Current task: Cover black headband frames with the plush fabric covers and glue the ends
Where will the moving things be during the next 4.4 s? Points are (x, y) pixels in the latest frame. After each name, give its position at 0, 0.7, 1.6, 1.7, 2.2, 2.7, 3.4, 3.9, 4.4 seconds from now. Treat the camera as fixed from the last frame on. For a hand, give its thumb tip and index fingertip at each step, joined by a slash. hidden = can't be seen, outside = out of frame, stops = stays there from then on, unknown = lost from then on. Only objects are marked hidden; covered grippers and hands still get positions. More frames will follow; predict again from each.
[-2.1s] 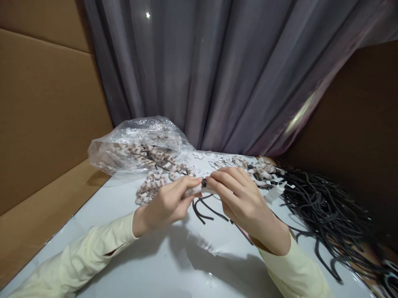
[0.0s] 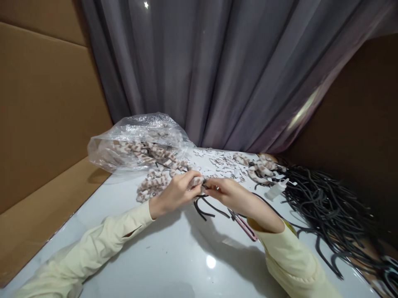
spotted plush-covered headband: (198, 185) (195, 204) (195, 196) (195, 196) (190, 187) (190, 189) (196, 183) (198, 188) (198, 194)
left hand: (200, 184)/(203, 181) (200, 193)/(205, 190) (199, 179)/(197, 182) (197, 175)/(194, 177) (197, 170)/(192, 174) (196, 174)/(193, 175) (198, 176)/(199, 173) (197, 180)/(203, 177) (198, 184)/(203, 181)
right hand: (207, 190)/(209, 197) (211, 183)/(205, 189) (209, 176)/(204, 175) (206, 183)/(200, 185) (194, 177)/(191, 180) (196, 181)/(198, 189) (201, 181)/(205, 193) (220, 191)/(211, 194) (216, 179)/(205, 183)

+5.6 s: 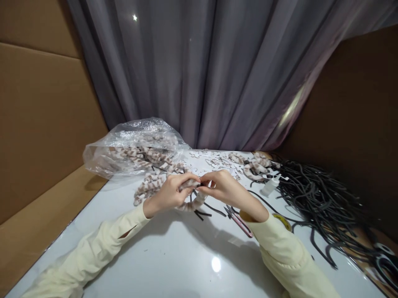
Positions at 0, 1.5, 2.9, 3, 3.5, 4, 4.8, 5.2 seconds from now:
spotted plush-covered headband: (193, 195) (188, 184) (190, 196) (190, 196) (186, 191) stops
left hand: (194, 185)/(200, 183) (189, 175)/(189, 176) (197, 182)/(196, 182) (197, 183)/(197, 184) (190, 169)/(187, 171) stops
right hand: (199, 188)/(197, 190) (188, 189)/(192, 204) (202, 184)/(192, 191) (202, 183)/(190, 191) (202, 172)/(197, 170) (200, 175)/(194, 177) (200, 177)/(191, 176) (201, 178)/(188, 175)

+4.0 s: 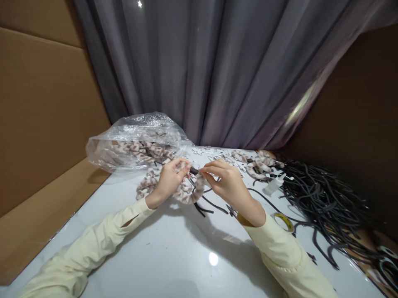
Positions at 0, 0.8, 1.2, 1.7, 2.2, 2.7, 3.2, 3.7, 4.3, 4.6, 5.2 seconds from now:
spotted plush-covered headband: (190, 187) (189, 187) (190, 188) (187, 186) (187, 183) (187, 182) (191, 179) (189, 191) (195, 188) (200, 185) (198, 182)
left hand: (193, 164)/(191, 167) (194, 165)/(191, 168) (193, 166)/(191, 168) (189, 165)/(186, 166) (194, 167)/(192, 169) (194, 167)/(192, 171) (190, 177)/(194, 179) (195, 172)/(195, 175) (197, 178)/(201, 177) (195, 185)/(205, 186) (197, 185)/(203, 183)
right hand: (205, 171)/(198, 174) (205, 173)/(195, 172) (205, 175)/(193, 171) (203, 180)/(194, 178) (189, 178)/(189, 190) (189, 178)/(189, 192) (201, 186)/(200, 192) (199, 176)/(204, 184) (197, 168)/(204, 178) (198, 171)/(206, 178) (198, 172)/(206, 183)

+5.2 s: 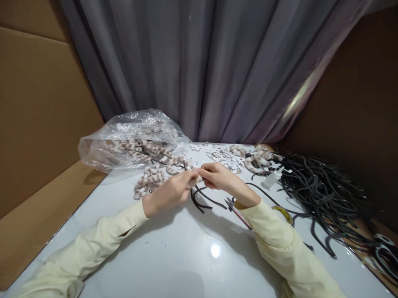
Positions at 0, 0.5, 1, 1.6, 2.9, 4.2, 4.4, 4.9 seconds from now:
spotted plush-covered headband: (195, 179) (189, 182) (192, 178) (199, 185) (188, 204) (187, 195) (188, 195) (191, 197)
left hand: (194, 182)/(199, 179) (198, 170)/(192, 186) (196, 179)/(188, 189) (199, 190)/(201, 193) (201, 200)/(204, 201) (195, 190)/(181, 194) (193, 195)/(183, 194) (197, 199)/(184, 206)
right hand: (194, 168)/(203, 180) (195, 162)/(198, 170) (197, 167)/(201, 173) (204, 181)/(207, 185) (208, 206)/(201, 208) (206, 201)/(203, 196) (206, 200)/(201, 201) (218, 200)/(203, 207)

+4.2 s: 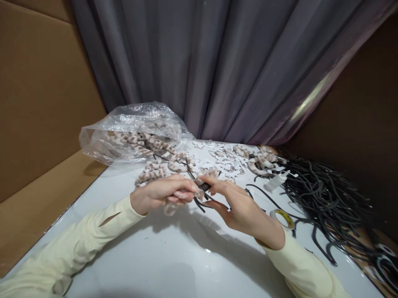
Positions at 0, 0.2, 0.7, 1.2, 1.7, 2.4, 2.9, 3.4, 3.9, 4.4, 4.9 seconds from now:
spotted plush-covered headband: (192, 194) (192, 194) (196, 196) (196, 194) (199, 196) (200, 197) (201, 203) (202, 206) (195, 216) (197, 214) (199, 211)
left hand: (200, 190)/(186, 193) (197, 194)/(187, 192) (203, 199)/(189, 205) (198, 200)/(189, 216) (197, 204)/(190, 214) (213, 198)/(204, 221) (210, 208)/(202, 226) (207, 214)/(202, 232) (207, 219)/(206, 230) (213, 209)/(216, 218) (216, 216)/(217, 221)
right hand: (211, 201)/(208, 196) (211, 201)/(206, 202) (225, 201)/(209, 208) (221, 201)/(205, 202) (209, 198)/(206, 192) (218, 198)/(209, 193) (215, 207)/(214, 189) (215, 215)/(212, 207) (211, 215)/(205, 209) (207, 217)/(205, 211) (209, 215)/(217, 203)

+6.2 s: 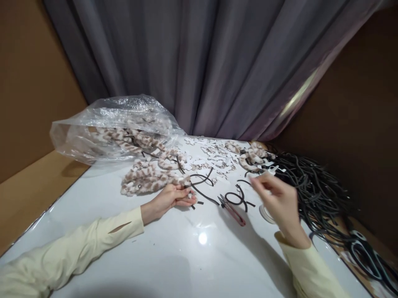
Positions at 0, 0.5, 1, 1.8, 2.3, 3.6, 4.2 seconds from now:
small white glue bottle: (266, 175) (266, 175) (266, 175) (229, 184) (208, 191) (211, 187) (225, 193)
left hand: (192, 190)/(193, 193) (193, 191)/(193, 194) (194, 192)/(194, 194) (195, 193)/(194, 195) (195, 196)/(195, 197) (199, 200)/(200, 199) (198, 196)/(193, 198)
right hand: (249, 180)/(252, 187) (252, 184)/(257, 199) (267, 181)/(289, 188) (213, 189)/(217, 191) (199, 198)/(198, 197) (196, 199)/(202, 198) (224, 202)/(218, 193)

